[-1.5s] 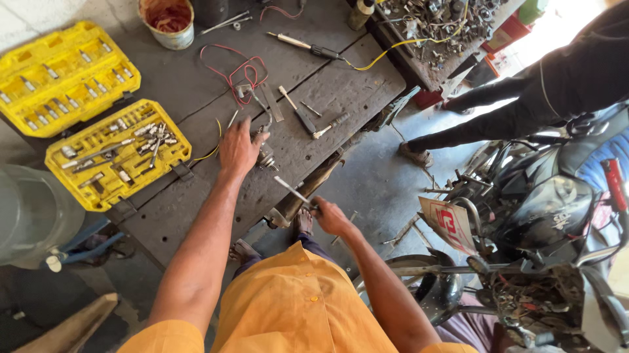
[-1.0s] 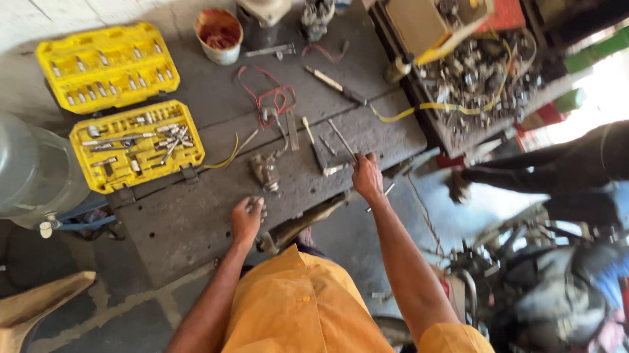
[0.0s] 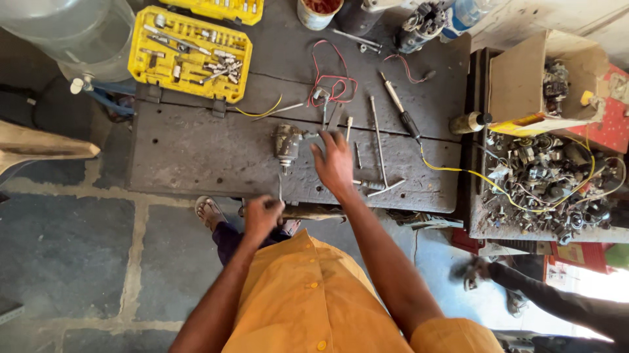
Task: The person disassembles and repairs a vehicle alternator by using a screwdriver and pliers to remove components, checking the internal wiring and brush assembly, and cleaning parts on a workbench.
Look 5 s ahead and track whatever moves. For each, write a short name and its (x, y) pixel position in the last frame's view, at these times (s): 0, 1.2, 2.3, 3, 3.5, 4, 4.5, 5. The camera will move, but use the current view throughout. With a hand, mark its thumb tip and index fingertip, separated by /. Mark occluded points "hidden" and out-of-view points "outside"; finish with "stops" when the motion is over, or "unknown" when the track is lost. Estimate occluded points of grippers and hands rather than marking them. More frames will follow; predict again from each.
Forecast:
steel T-handle socket wrench: (378, 145) (378, 145) (392, 171) (332, 178) (302, 185) (293, 204) (295, 197) (297, 199)
left hand: (282, 204)/(281, 208) (291, 166)/(252, 149) (295, 158)/(257, 139) (295, 155)/(270, 130) (294, 155)/(273, 133) (290, 157)/(275, 133) stops
right hand: (313, 147)/(321, 132) (347, 167)/(356, 165) (414, 147)/(392, 146) (350, 202)/(345, 192) (323, 191)/(319, 184) (321, 207)/(316, 197) (326, 201)/(319, 193) (324, 204)/(321, 196)

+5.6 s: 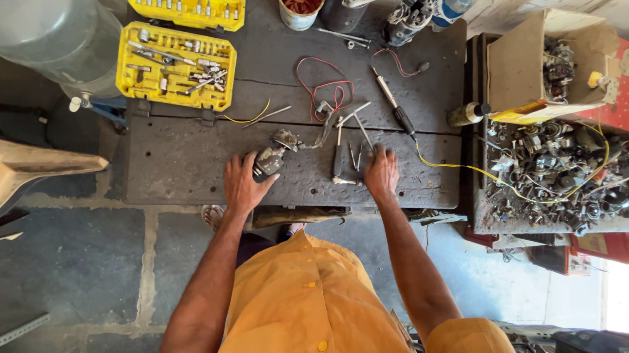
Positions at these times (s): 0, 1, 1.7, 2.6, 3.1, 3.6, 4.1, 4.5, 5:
steel T-handle socket wrench: (367, 137) (379, 152) stops
cylindrical metal motor body: (267, 163) (220, 156) (227, 161) (227, 161) (227, 161) (227, 161) (222, 157) (232, 137) (239, 154)
round brush housing with cable: (286, 140) (279, 140) (270, 152) (297, 184) (303, 187) (294, 179) (290, 172) (271, 180) (271, 180)
left hand: (276, 178)/(255, 152) (229, 175)/(199, 153) (200, 200)/(159, 181) (235, 319)/(204, 340) (235, 315)/(204, 332) (222, 308)/(191, 322) (223, 187)/(186, 166) (234, 159)/(214, 142) (244, 172)/(221, 147)
right hand: (368, 153)/(377, 145) (301, 144)/(303, 126) (284, 163)/(289, 135) (308, 182)/(301, 154) (309, 170)/(310, 152) (298, 146)/(311, 152) (294, 160)/(303, 142) (305, 182)/(321, 156) (280, 186)/(297, 161)

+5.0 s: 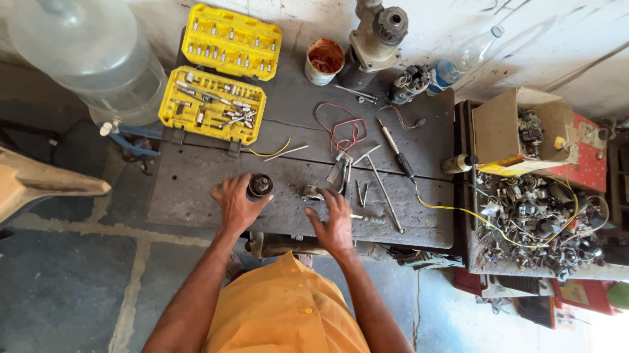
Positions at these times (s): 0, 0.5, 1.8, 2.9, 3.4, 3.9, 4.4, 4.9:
cylindrical metal motor body: (258, 186) (261, 190) (261, 194) (269, 191) (270, 200) (269, 203) (250, 197) (265, 200)
round motor end cap: (260, 183) (256, 189) hidden (279, 196) (283, 200) (282, 201) (263, 191) (282, 195)
left hand: (271, 199)/(254, 174) (262, 205)/(250, 181) (270, 208)/(249, 183) (264, 194)/(264, 187) (262, 206)/(266, 201) (260, 206)/(264, 203) (247, 200)/(247, 200) (264, 201)/(262, 199)
right hand: (308, 210)/(324, 189) (260, 207)/(264, 187) (353, 151)/(351, 156) (288, 210)/(301, 186) (285, 203)/(285, 193) (285, 204)/(284, 192) (373, 158)/(368, 152) (380, 206)/(390, 197)

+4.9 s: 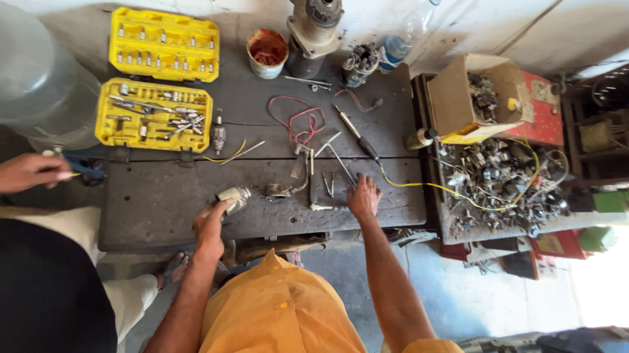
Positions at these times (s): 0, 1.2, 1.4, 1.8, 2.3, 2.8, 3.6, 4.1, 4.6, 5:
steel T-handle socket wrench: (344, 167) (276, 194) (280, 189) (277, 192) (358, 178) (358, 192) stops
cylindrical metal motor body: (232, 200) (228, 180) (226, 177) (222, 179) (220, 189) (214, 190) stops
round brush housing with cable: (276, 191) (276, 191) (276, 191) (276, 191) (276, 191) (280, 181) (267, 160) (270, 157) (264, 147) (262, 146)
round motor end cap: (245, 193) (240, 173) (238, 170) (245, 158) stops
left hand: (228, 201)/(227, 200) (225, 183)/(224, 181) (221, 182)/(221, 186) (218, 182)/(217, 187) (228, 200)/(212, 177) (238, 215)/(222, 195) (271, 164)/(260, 163) (267, 162)/(260, 160) (227, 169)/(228, 165) (207, 170)/(201, 154)
right hand: (351, 187)/(360, 176) (289, 217)/(290, 204) (289, 220)/(291, 208) (290, 217)/(291, 203) (355, 201)/(366, 188) (291, 178)/(288, 168) (287, 163)/(286, 156) (289, 161)/(286, 158) (284, 153)/(278, 147) (281, 153)/(277, 147)

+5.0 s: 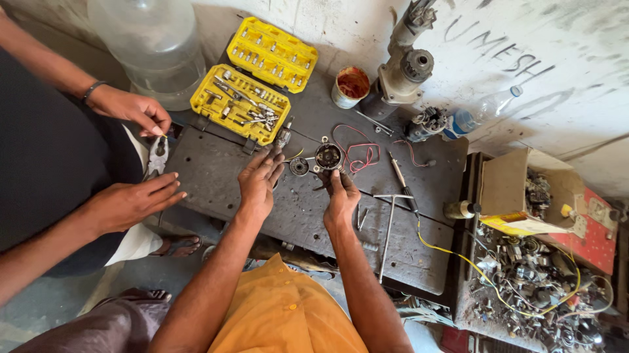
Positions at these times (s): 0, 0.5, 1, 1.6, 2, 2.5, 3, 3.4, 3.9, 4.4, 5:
round brush housing with cable: (328, 157) (328, 157) (324, 158) (315, 164) (321, 173) (344, 203) (330, 203) (336, 190) (335, 199) (358, 218) (385, 262)
left hand: (270, 162)/(271, 147) (261, 165)/(254, 137) (247, 157)/(238, 156) (317, 168)/(314, 164) (321, 182)/(320, 177) (327, 207)/(320, 208) (275, 148)/(279, 152) (335, 204)/(332, 193) (316, 187)/(311, 183) (354, 248)/(347, 194) (373, 281)/(369, 236)
right hand: (335, 173)/(333, 167) (335, 172)/(332, 168) (332, 173)/(328, 170) (323, 179)/(320, 172) (327, 189)/(328, 181) (350, 221)/(355, 212) (336, 217)/(340, 213) (338, 209)/(339, 204) (340, 209)/(344, 200) (360, 216)/(351, 221) (387, 251)/(376, 237)

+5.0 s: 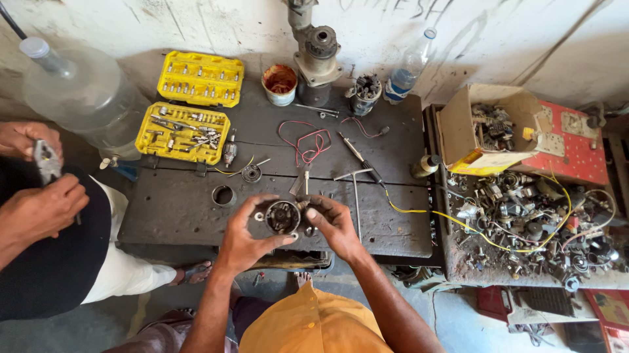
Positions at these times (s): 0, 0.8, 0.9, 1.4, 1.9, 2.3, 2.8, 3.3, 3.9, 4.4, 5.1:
round brush housing with cable: (282, 217) (259, 249) (257, 249) (225, 223) (214, 199) (215, 180) stops
black-handled socket driver with ratchet: (306, 195) (306, 195) (306, 195) (303, 208) (313, 188) (300, 218) (295, 223) (295, 226) (293, 231) (290, 229) (289, 233)
left hand: (291, 240)/(276, 199) (262, 270)/(257, 235) (259, 269)/(256, 236) (221, 242)/(226, 214) (204, 205)/(206, 186) (204, 184)/(203, 160) (204, 179)/(211, 161) (228, 181)/(222, 171) (226, 175)/(226, 177) (234, 167)/(229, 172) (193, 172)/(217, 173)
right hand: (310, 211)/(302, 202) (284, 241)/(285, 240) (283, 244)/(284, 243) (294, 227)/(313, 205) (325, 195)/(326, 203) (317, 220)/(304, 226) (315, 224)/(303, 234) (310, 231)/(303, 236) (298, 241)/(303, 227) (297, 239)/(297, 215) (308, 224)/(291, 238)

